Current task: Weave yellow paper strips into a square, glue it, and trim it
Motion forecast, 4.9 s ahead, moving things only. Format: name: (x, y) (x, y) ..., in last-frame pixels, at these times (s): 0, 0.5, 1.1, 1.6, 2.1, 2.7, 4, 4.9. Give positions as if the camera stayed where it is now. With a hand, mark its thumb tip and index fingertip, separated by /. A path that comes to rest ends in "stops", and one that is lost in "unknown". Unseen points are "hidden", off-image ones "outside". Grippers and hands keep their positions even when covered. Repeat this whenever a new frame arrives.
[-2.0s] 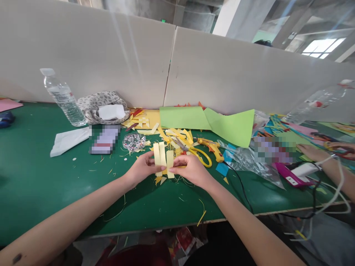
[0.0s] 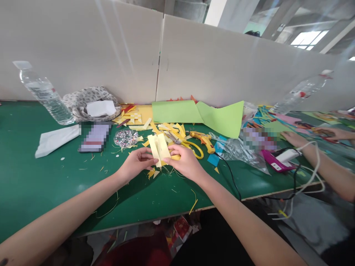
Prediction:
joined yellow paper strips: (160, 150) (160, 152) (161, 149) (162, 152) (158, 153) (157, 152) (138, 138) (132, 132)
left hand: (159, 160)/(157, 154) (159, 161)/(153, 151) (160, 164)/(156, 151) (161, 169)/(157, 154) (162, 167)/(160, 154) (161, 166)/(159, 151) (149, 148)/(145, 141) (141, 139)/(140, 135)
right hand: (164, 159)/(164, 149) (162, 164)/(161, 154) (161, 162)/(161, 152) (162, 156)/(164, 158) (159, 157)/(160, 157) (164, 162)/(165, 155) (173, 141)/(175, 138) (164, 148)/(162, 141)

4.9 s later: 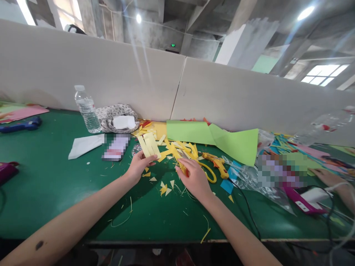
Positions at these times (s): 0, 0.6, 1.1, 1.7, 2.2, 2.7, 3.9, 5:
joined yellow paper strips: (150, 147) (153, 147) (160, 183) (162, 186) stops
left hand: (159, 155)/(156, 151) (160, 157)/(159, 153) (155, 189)/(161, 176) (156, 180)/(157, 165) (149, 200)/(154, 188) (149, 202)/(155, 190) (146, 198)/(154, 186) (145, 196)/(155, 187)
right hand: (178, 166)/(176, 159) (188, 165)/(185, 162) (185, 170)/(186, 164) (195, 167)/(193, 161) (171, 181)/(174, 180) (167, 181)/(157, 172) (160, 195)/(152, 178) (156, 199)/(153, 185)

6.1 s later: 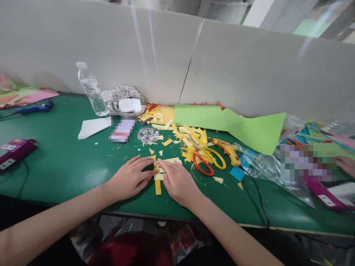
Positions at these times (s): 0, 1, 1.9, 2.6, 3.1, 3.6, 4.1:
left hand: (148, 177)/(159, 173) (148, 176)/(161, 172) (149, 177)/(160, 172) (148, 177)/(160, 173) (150, 177)/(158, 164) (150, 177)/(158, 165) (149, 178)/(160, 172)
right hand: (165, 174)/(157, 161) (166, 174)/(160, 157) (164, 173)/(161, 157) (171, 168)/(166, 155) (178, 188)/(173, 176) (163, 191)/(160, 169) (169, 197)/(161, 190)

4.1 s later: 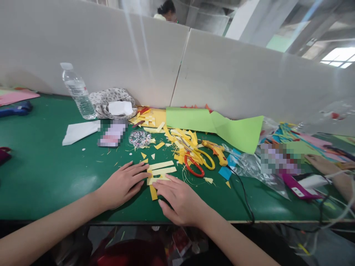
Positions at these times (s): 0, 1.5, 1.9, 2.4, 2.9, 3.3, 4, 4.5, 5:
right hand: (162, 201)/(154, 194) (169, 179)/(165, 175) (165, 185)/(160, 178) (173, 173)/(167, 173) (160, 190)/(150, 183) (160, 192)/(153, 179) (162, 188)/(157, 172) (161, 191)/(153, 176) (159, 199)/(148, 188)

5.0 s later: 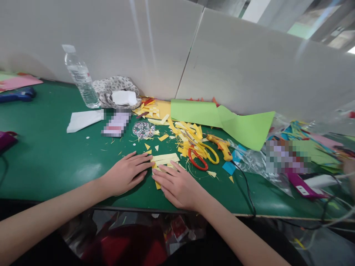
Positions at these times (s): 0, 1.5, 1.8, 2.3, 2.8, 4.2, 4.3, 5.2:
right hand: (162, 189)/(152, 178) (160, 194)/(151, 176) (160, 195)/(150, 176) (160, 196)/(151, 177) (175, 172)/(171, 165) (174, 172)/(167, 166) (176, 171)/(168, 166) (181, 186)/(177, 173)

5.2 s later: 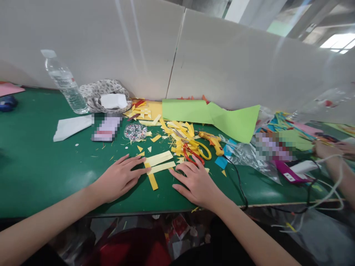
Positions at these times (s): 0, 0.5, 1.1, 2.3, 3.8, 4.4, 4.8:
joined yellow paper strips: (158, 163) (158, 163) (149, 167) (148, 166) stops
left hand: (137, 175)/(152, 169) (137, 176)/(151, 170) (129, 174)/(142, 170) unknown
right hand: (174, 184)/(170, 172) (167, 192)/(162, 177) (145, 198)/(136, 189) (166, 156)/(162, 155) (152, 176)/(149, 163) (157, 173)/(149, 176) (155, 172)/(147, 163)

